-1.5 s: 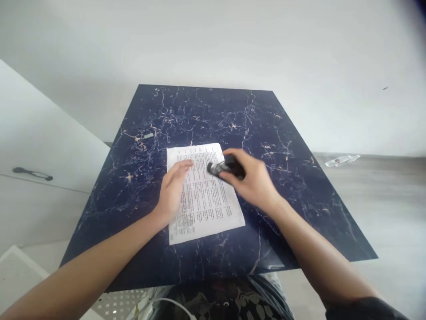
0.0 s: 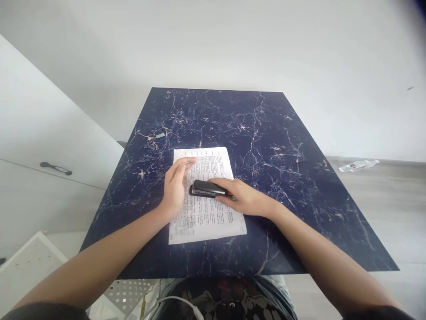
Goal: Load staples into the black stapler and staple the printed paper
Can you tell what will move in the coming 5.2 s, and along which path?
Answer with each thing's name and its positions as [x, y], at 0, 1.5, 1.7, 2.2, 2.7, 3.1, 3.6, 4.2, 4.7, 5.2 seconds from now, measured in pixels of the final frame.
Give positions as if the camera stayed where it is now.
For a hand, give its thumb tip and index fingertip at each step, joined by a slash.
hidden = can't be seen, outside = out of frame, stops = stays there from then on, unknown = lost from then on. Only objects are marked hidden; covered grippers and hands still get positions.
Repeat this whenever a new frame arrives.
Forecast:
black stapler with orange button: [211, 189] [233, 169] [230, 181] [232, 186] stops
strip of staples: [160, 135] [160, 135] [160, 135] [160, 135] [167, 143] [173, 150] [186, 162] [206, 180] [206, 181] [210, 182]
strip of staples: hidden hidden [188, 174] hidden hidden hidden [272, 135] stops
left hand: [185, 162]/[195, 161] [196, 166]/[202, 162] [175, 156]/[191, 156] [179, 159]/[211, 160] [163, 147]/[162, 139] [170, 154]/[175, 150] [193, 160]/[197, 160] [210, 183]/[213, 179] [209, 186]/[213, 176] [208, 186]/[212, 184]
right hand: [218, 198]/[205, 187] [238, 174]/[227, 165] [229, 187]/[228, 182] [197, 188]/[192, 192] [277, 135]/[271, 134] [272, 149]/[265, 142] [256, 167]/[247, 163] [254, 172]/[245, 170] [252, 172]/[242, 172] [251, 173]/[243, 171]

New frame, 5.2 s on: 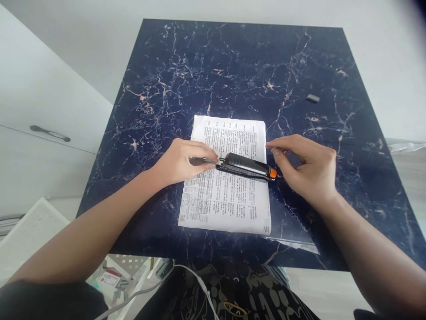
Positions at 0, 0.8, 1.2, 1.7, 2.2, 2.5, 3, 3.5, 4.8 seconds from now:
black stapler with orange button: [246, 167] [246, 190] [307, 140] [300, 157] [283, 161] [289, 159] [291, 163] [275, 167] [269, 167]
printed paper: [227, 174] [227, 174] [222, 173] [219, 172] [213, 174] [210, 176] [215, 160] [215, 167] [217, 165]
left hand: [215, 165]/[221, 163] [230, 185]/[242, 177] [205, 151]/[194, 127] [202, 150]/[198, 131] [200, 151]/[188, 131] [197, 151]/[187, 141] [194, 133]/[189, 129] [199, 140]/[193, 136] [197, 142]/[194, 137]
right hand: [277, 152]/[265, 148] [246, 202]/[241, 186] [304, 145]/[305, 135] [297, 166]/[286, 156] [277, 166]/[275, 159] [283, 162]/[281, 154] [281, 168]/[282, 163] [282, 150]/[275, 167] [277, 153]/[273, 167]

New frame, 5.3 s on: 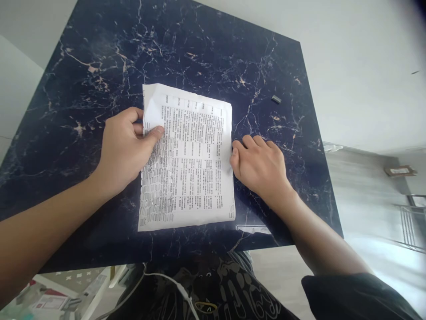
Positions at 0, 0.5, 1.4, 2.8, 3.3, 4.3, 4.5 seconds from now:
black stapler with orange button: [245, 158] [254, 155] [262, 171] [185, 165] [141, 157] [194, 167] [195, 160]
printed paper: [188, 158] [185, 161] [256, 179] [179, 176] [139, 167] [188, 169] [188, 169]
left hand: [164, 131]/[159, 125] [163, 129]/[154, 122] [157, 121]/[147, 112] [42, 60]/[57, 70] [36, 57]/[50, 72] [165, 174]/[182, 140] [166, 175]/[182, 140]
right hand: [235, 149]/[237, 156] [253, 157]/[254, 152] [255, 169]/[254, 153] [140, 100]/[158, 81] [86, 84]/[94, 58] [195, 151]/[195, 144] [200, 171]/[197, 160]

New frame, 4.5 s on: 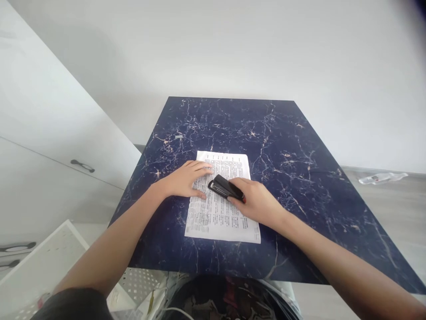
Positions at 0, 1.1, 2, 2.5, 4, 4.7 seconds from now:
black stapler with orange button: [226, 188] [225, 184] [233, 179] stops
strip of staples: hidden hidden [206, 168] hidden [286, 143] [286, 143]
strip of staples: [179, 136] [179, 136] [179, 136] [179, 136] [187, 154] [212, 174]
left hand: [207, 199]/[216, 175] [210, 194]/[217, 168] [206, 161]/[205, 157] [229, 195]/[226, 177] [195, 157]/[191, 152] [212, 174]/[217, 175]
right hand: [231, 197]/[228, 189] [229, 191]/[223, 179] [230, 185]/[233, 173] [247, 175]/[240, 172] [192, 152]/[191, 151] [234, 186]/[229, 174]

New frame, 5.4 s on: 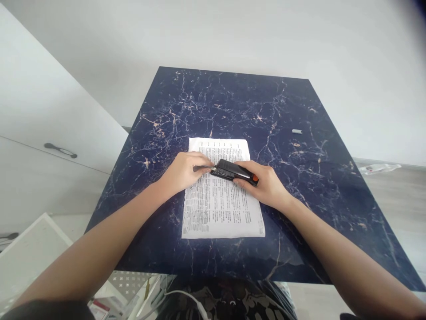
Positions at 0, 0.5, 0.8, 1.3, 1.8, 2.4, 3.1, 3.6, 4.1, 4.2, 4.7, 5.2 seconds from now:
black stapler with orange button: [235, 172] [235, 188] [248, 173] [277, 153] [278, 169] [279, 160] [277, 171] [266, 174] [266, 176] [265, 176] [262, 176] [260, 176]
left hand: [211, 168]/[217, 168] [219, 198]/[230, 179] [219, 180]/[218, 164] [198, 165]/[189, 153] [195, 162]/[191, 154] [203, 158]/[206, 150] [209, 164]/[211, 152] [206, 161]/[206, 150] stops
right hand: [236, 179]/[232, 167] [239, 195]/[233, 183] [253, 181]/[249, 168] [277, 159]/[276, 147] [280, 174]/[268, 165] [281, 164]/[274, 158] [263, 174]/[265, 174] [268, 158]/[268, 173] [265, 159]/[263, 174] [265, 159]/[264, 175] [265, 163]/[271, 179] [263, 163]/[273, 179]

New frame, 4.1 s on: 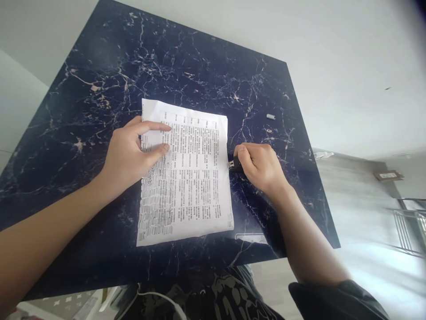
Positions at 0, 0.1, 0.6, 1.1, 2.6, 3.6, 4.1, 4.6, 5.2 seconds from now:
black stapler with orange button: [237, 164] [237, 164] [233, 164] [232, 164] [218, 168] [258, 179] [166, 177] [126, 170] [125, 172]
printed paper: [186, 173] [185, 173] [184, 173] [184, 173] [213, 186] [250, 195] [161, 197] [121, 193] [122, 193]
left hand: [168, 147]/[170, 130] [166, 147]/[169, 130] [166, 150]/[170, 130] [166, 149]/[169, 131] [156, 134]/[156, 129] [46, 77]/[64, 88] [2, 61]/[19, 73] [1, 64]/[21, 75] [71, 91]/[80, 101]
right hand: [237, 145]/[234, 162] [237, 145]/[235, 163] [237, 149]/[242, 167] [235, 150]/[243, 167] [220, 172]/[221, 161] [237, 124]/[251, 112] [128, 108]/[156, 91] [86, 98]/[119, 84] [92, 96]/[107, 78]

